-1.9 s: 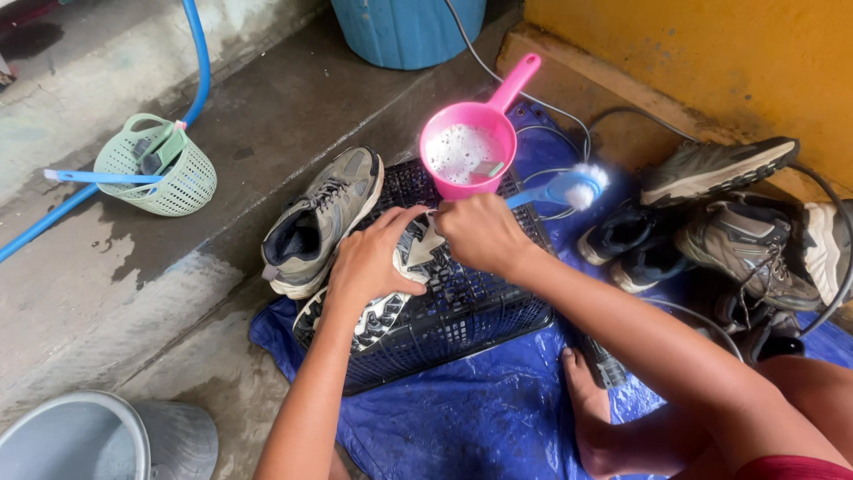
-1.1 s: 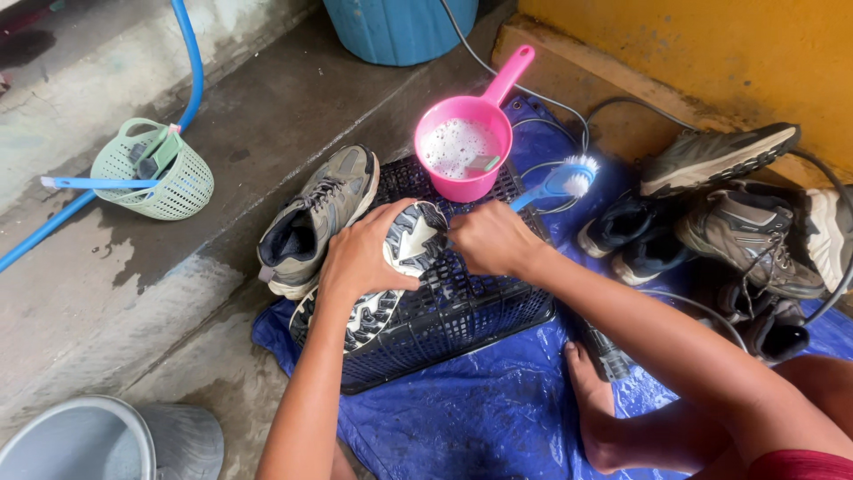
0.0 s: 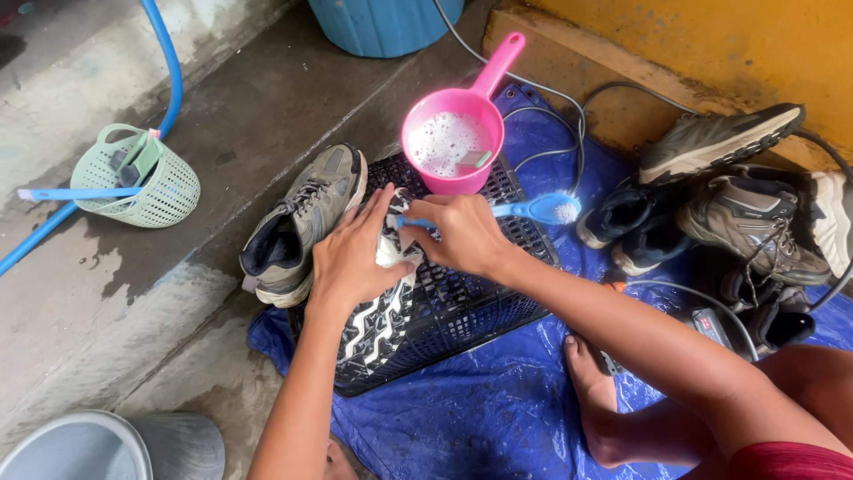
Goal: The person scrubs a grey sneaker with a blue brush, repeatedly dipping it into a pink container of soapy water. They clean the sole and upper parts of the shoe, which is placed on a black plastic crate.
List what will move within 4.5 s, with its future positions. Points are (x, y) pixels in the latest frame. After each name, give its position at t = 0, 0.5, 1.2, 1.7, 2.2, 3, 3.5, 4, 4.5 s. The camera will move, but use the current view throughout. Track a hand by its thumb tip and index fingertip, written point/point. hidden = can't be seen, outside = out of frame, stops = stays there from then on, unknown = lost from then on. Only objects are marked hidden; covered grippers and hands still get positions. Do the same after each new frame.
blue scrub brush: (496, 212) (496, 186) (494, 203) (504, 195) (492, 202) (487, 195) (484, 194) (488, 192) (502, 213)
left hand: (412, 268)/(393, 183) (413, 267)/(398, 182) (412, 267)/(398, 184) (412, 266)/(398, 182) (410, 264)/(398, 185) (411, 267)/(394, 183) (410, 267)/(395, 184) (410, 266)/(396, 184) (388, 223)/(391, 185)
right hand: (410, 228)/(414, 223) (412, 223)/(417, 226) (418, 223)/(423, 234) (431, 235)/(434, 228) (409, 244)/(414, 231) (422, 233)/(415, 241) (425, 233)/(412, 238) (419, 238)/(417, 238) (429, 247)/(428, 241)

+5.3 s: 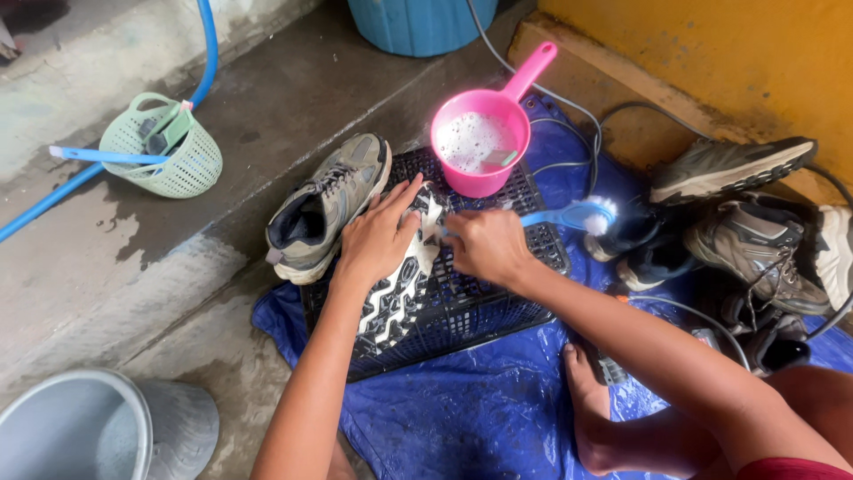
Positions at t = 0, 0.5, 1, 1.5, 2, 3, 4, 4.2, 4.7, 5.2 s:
blue scrub brush: (528, 220) (526, 212) (533, 200) (529, 203) (528, 206) (526, 235) (471, 168) (470, 164) (497, 171) (532, 182)
grey sneaker with black-and-white tread: (404, 269) (403, 268) (401, 267) (402, 268) (403, 266) (397, 265) (391, 202) (389, 205) (386, 213) (393, 190)
left hand: (415, 216)/(422, 179) (417, 217)/(425, 180) (413, 215)/(421, 177) (415, 216)/(422, 180) (422, 221)/(427, 176) (430, 246)/(422, 175) (413, 194)/(365, 135) (418, 194)/(372, 136) (415, 196)/(367, 147) (418, 201)/(383, 124)
right hand: (452, 242)/(450, 230) (458, 244)/(453, 231) (470, 238)/(468, 230) (459, 234)/(461, 228) (452, 218)/(453, 210) (454, 217)/(455, 208) (422, 157)/(418, 127) (424, 148)/(418, 123) (386, 174)/(388, 150) (405, 180)/(405, 180)

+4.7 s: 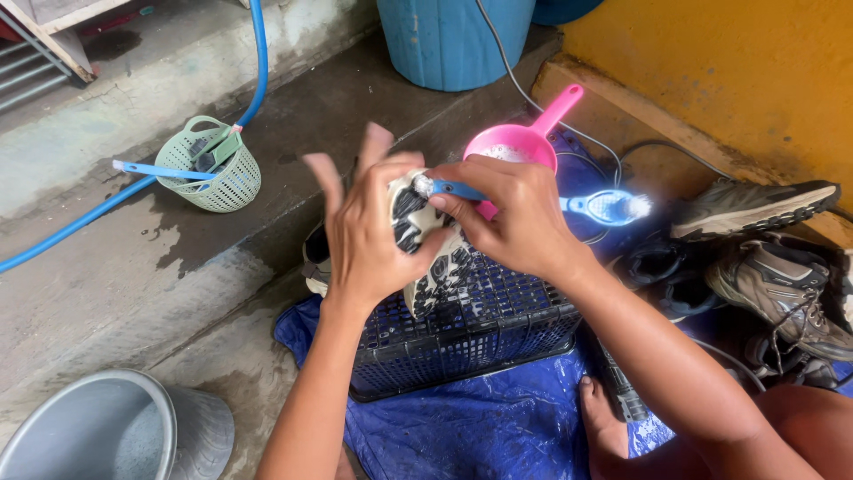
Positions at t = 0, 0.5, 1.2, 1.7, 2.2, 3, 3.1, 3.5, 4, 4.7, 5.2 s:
blue scrub brush: (533, 201) (565, 213) (558, 217) (493, 189) (550, 126) (512, 179) (514, 179) (542, 138) (448, 205) (456, 214) (437, 205)
grey sneaker with black-and-white tread: (426, 235) (430, 215) (426, 208) (407, 210) (419, 228) (436, 237) (437, 237) (437, 239) (447, 218) (452, 227) (438, 229)
grey lace-up sneaker: (321, 253) (321, 253) (321, 253) (321, 253) (321, 253) (321, 253) (321, 253) (321, 253) (321, 253) (321, 253) (362, 215)
left hand: (454, 220)/(413, 175) (451, 226)/(427, 154) (425, 222)/(419, 163) (424, 245)/(401, 168) (435, 250)/(379, 243) (463, 282)/(408, 287) (464, 289)/(413, 289) (449, 253)/(419, 239) (428, 227)/(413, 206) (404, 240)/(387, 227) (349, 253)/(330, 202)
right hand: (431, 200)/(432, 178) (446, 205)/(446, 205) (439, 232)/(436, 241) (442, 182)/(436, 165) (539, 87)/(594, 37) (498, 200)/(492, 190) (500, 201)/(499, 194) (529, 119)/(539, 121) (495, 213)/(505, 211) (443, 250)/(474, 202) (429, 276)/(464, 203)

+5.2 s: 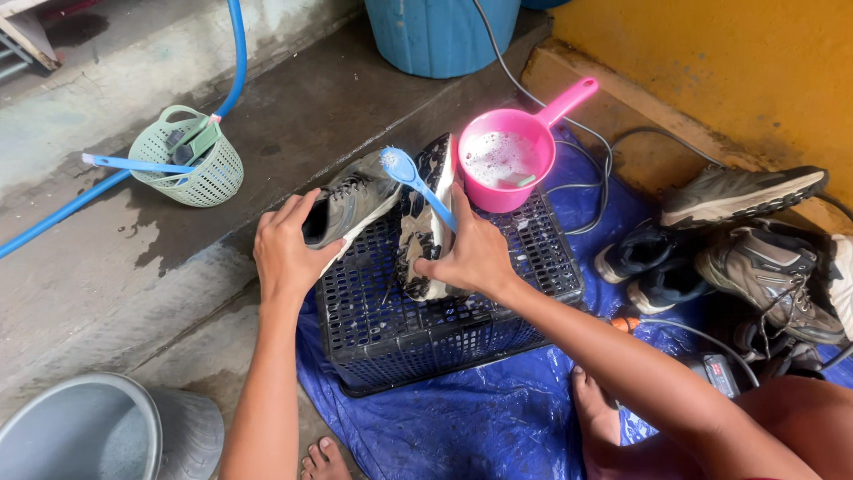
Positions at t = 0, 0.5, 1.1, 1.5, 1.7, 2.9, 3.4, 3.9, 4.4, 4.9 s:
blue scrub brush: (428, 195) (435, 214) (459, 260) (497, 229) (500, 229) (503, 264) (478, 257) (482, 262) (499, 256) (493, 254)
grey sneaker with black-and-white tread: (429, 220) (443, 236) (429, 250) (389, 267) (383, 271) (348, 287) stops
grey lace-up sneaker: (349, 207) (356, 187) (352, 193) stops
left hand: (337, 245)/(316, 193) (342, 227)/(333, 174) (409, 279)/(417, 226) (399, 303)/(384, 248) (447, 287)/(420, 223) (425, 305)/(410, 236) (429, 306)/(409, 234) (432, 306)/(408, 236) stops
right hand: (420, 268)/(456, 192) (466, 278)/(446, 200) (475, 253)/(471, 236) (506, 215)/(493, 222) (468, 231)/(480, 231) (457, 276)/(481, 274) (432, 275)/(457, 262) (438, 281)/(465, 272) (452, 272)/(479, 270) (454, 268)/(479, 264)

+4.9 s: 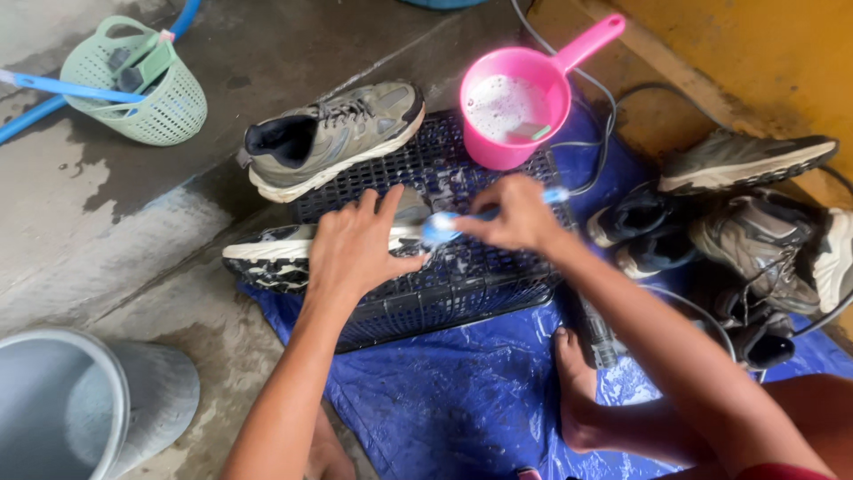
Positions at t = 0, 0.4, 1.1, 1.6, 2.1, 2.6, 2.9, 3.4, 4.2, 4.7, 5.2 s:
blue scrub brush: (490, 213) (487, 223) (473, 215) (482, 206) (497, 189) (519, 189) (493, 195) (522, 192) (498, 194) (497, 199) (520, 199)
grey sneaker with black-and-white tread: (328, 247) (329, 248) (334, 248) (332, 246) (348, 228) (348, 220) stops
left hand: (425, 263)/(397, 189) (426, 262)/(398, 188) (430, 259)/(399, 190) (430, 253)/(394, 185) (437, 243)/(408, 168) (439, 236)/(408, 165) (422, 247)/(413, 163) (432, 242)/(413, 163) stops
right hand: (448, 227)/(473, 223) (440, 240)/(468, 239) (424, 225)/(452, 230) (435, 217)/(465, 220) (450, 206)/(479, 201) (468, 201)/(496, 203) (449, 210)/(476, 206) (479, 202)/(501, 205) (458, 203)/(479, 205) (457, 211)/(477, 207) (480, 206)/(499, 209)

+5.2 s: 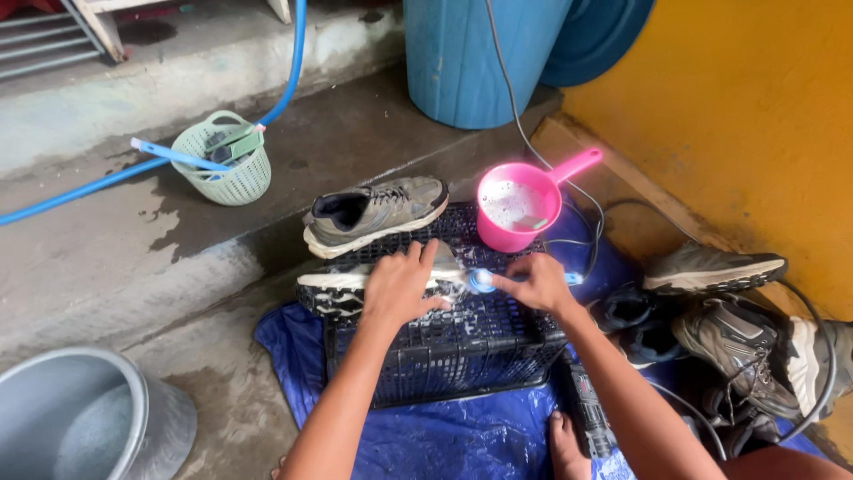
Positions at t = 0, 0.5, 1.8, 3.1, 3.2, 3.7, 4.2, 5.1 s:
blue scrub brush: (521, 279) (518, 274) (512, 277) (471, 263) (487, 257) (442, 260) (428, 261) (433, 250)
left hand: (446, 310)/(433, 242) (445, 308)/(432, 240) (445, 312)/(434, 242) (380, 321)/(387, 247) (373, 320)/(370, 257) (372, 320)/(371, 262) stops
right hand: (487, 281)/(503, 286) (481, 279)/(498, 280) (476, 280)/(494, 285) (418, 281)/(449, 270) (438, 272)/(468, 266) (389, 289)/(428, 276) (380, 304)/(411, 282) (390, 294)/(423, 262)

